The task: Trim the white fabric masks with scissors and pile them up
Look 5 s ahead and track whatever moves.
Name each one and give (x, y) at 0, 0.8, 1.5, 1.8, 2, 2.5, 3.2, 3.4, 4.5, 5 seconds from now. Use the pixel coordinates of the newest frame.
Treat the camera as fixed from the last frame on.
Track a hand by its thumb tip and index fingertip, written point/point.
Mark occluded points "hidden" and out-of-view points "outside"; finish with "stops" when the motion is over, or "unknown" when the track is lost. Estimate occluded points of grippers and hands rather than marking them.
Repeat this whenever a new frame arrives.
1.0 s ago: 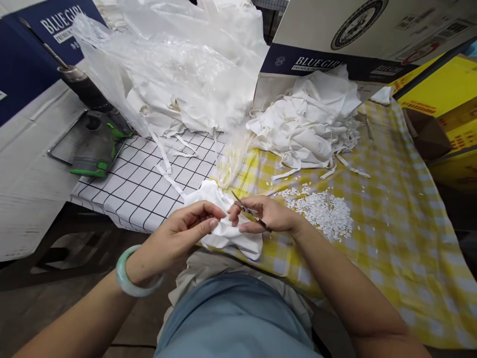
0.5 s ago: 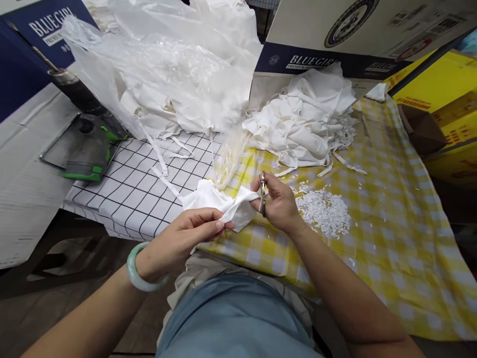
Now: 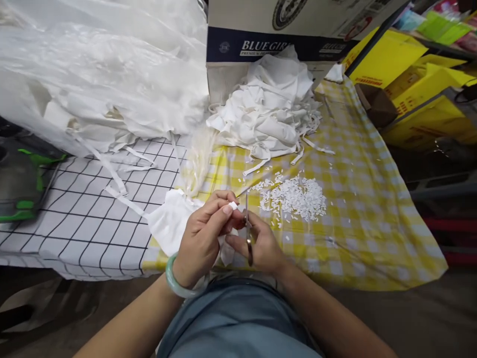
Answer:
metal scissors: (248, 227) (264, 229) (268, 230) (282, 217) (291, 219) (188, 228) (207, 211) (211, 210) (237, 204) (211, 198)
white fabric mask: (183, 221) (204, 216) (210, 216) (205, 218) (196, 221) (177, 224) (190, 216) (190, 214) (198, 220) (187, 225)
left hand: (231, 206)/(242, 219) (252, 215)/(256, 230) (264, 216)/(269, 227) (268, 213)/(271, 226) (258, 232)/(261, 234) (138, 218)/(142, 218) (167, 240)/(172, 226) (200, 225)/(203, 224) (194, 216)/(199, 232) (169, 208)/(174, 227)
right hand: (227, 236)/(234, 228) (245, 244)/(270, 242) (256, 235)/(276, 245) (269, 226)/(286, 236) (267, 224)/(280, 217) (207, 228)/(203, 225) (193, 225)/(199, 218) (203, 224)/(206, 217) (215, 231)/(216, 221) (199, 213)/(204, 209)

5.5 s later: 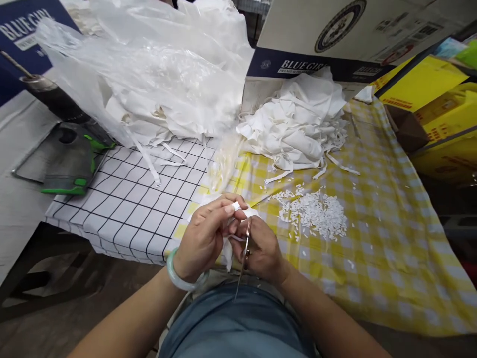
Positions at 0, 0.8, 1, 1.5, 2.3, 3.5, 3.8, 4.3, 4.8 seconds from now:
metal scissors: (246, 249) (270, 237) (271, 237) (279, 235) (242, 224) (253, 178) (252, 204) (244, 216) (231, 241)
white fabric mask: (235, 221) (234, 212) (235, 211) (237, 211) (238, 222) hidden hidden hidden hidden
white fabric mask: hidden hidden hidden hidden hidden hidden (209, 180) (214, 204) (209, 211)
left hand: (233, 207)/(242, 220) (260, 225)/(266, 241) (262, 225)/(271, 236) (274, 222)/(277, 237) unknown
right hand: (235, 239)/(237, 238) (251, 251)/(276, 249) (252, 248)/(277, 249) (266, 241)/(290, 254) (249, 224)/(251, 211) (240, 186)/(252, 179) (238, 212)/(246, 203) (229, 225)/(244, 209) (228, 241)/(229, 229)

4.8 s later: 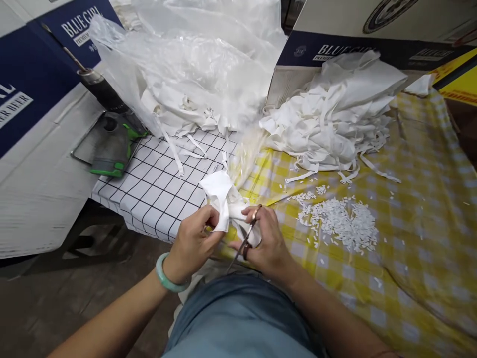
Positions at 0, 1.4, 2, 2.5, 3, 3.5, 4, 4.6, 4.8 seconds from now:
metal scissors: (247, 237) (284, 222) (304, 235) (299, 238) (301, 238) (322, 232) (275, 200) (265, 201) (285, 197)
white fabric mask: (227, 204) (240, 202) (247, 203) (256, 208) (259, 208) (261, 209) (230, 214) (238, 226) (247, 214)
left hand: (217, 225)/(215, 228) (271, 232)/(278, 243) (285, 214)/(289, 233) (293, 220)/(294, 239) (299, 222)/(297, 241) (311, 222)/(306, 240) (199, 189)/(189, 198) (253, 186)/(253, 191) (244, 212)/(240, 215)
right hand: (243, 236)/(246, 225) (270, 226)/(278, 219) (281, 241)/(293, 232) (283, 248)/(306, 253) (287, 245)/(309, 254) (308, 236)/(325, 252) (266, 208)/(276, 205) (256, 207)/(260, 199) (266, 195)/(271, 197)

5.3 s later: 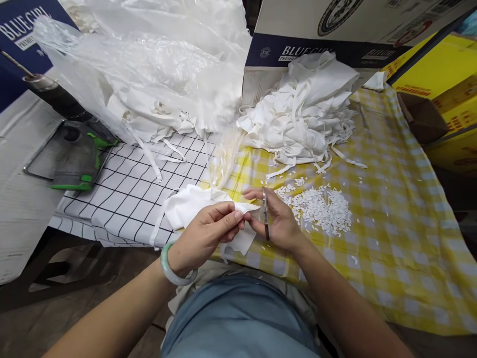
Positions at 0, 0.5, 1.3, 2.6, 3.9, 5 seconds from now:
metal scissors: (265, 215) (262, 212) (271, 228) (242, 240) (259, 173) (220, 221)
white fabric mask: (205, 209) (202, 209) (220, 210) (231, 227) hidden hidden
left hand: (245, 212)/(247, 221) (252, 206)/(262, 220) (263, 213)/(267, 231) (211, 226)/(216, 219) unknown
right hand: (248, 215)/(248, 206) (241, 224)/(247, 219) (254, 240)/(277, 240) (257, 242)/(254, 237) (249, 180)/(262, 185) (229, 224)/(228, 216)

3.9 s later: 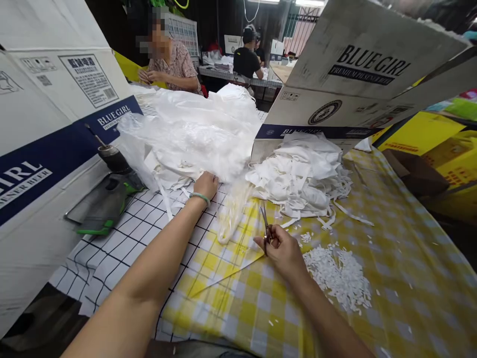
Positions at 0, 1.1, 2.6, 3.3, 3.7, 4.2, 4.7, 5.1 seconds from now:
metal scissors: (266, 230) (226, 283) (259, 278) (295, 305) (299, 304) (307, 296) (318, 288) (254, 304)
white fabric mask: hidden (245, 265) (270, 275) (262, 266) (263, 266) (267, 266) (270, 274) (258, 271)
right hand: (257, 237)/(269, 242) (236, 288)/(235, 278) (239, 279)/(253, 272) (272, 318)/(299, 322) (278, 315)/(305, 323) (294, 298)/(322, 323) (298, 290)/(306, 288) (263, 304)/(263, 298)

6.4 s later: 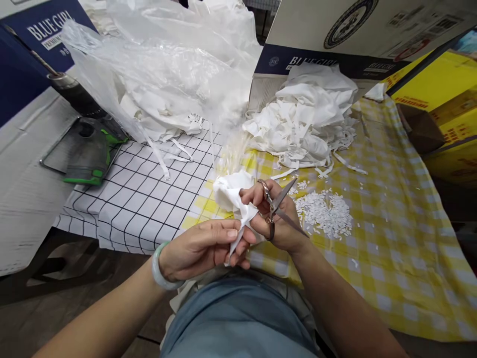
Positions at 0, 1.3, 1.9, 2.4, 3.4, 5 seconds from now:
metal scissors: (274, 209) (258, 208) (271, 225) (273, 227) (294, 218) (203, 152)
white fabric mask: (237, 197) (248, 196) (249, 192) (249, 192) (242, 210) hidden
left hand: (238, 228)/(252, 239) (248, 206)/(258, 217) (261, 209)/(266, 229) (264, 213)/(267, 232) (223, 216)/(210, 212) (189, 101)/(184, 93)
right hand: (248, 215)/(259, 205) (237, 215)/(250, 211) (255, 237)/(279, 236) (256, 238)/(281, 240) (277, 223)/(287, 203) (201, 157)/(203, 146)

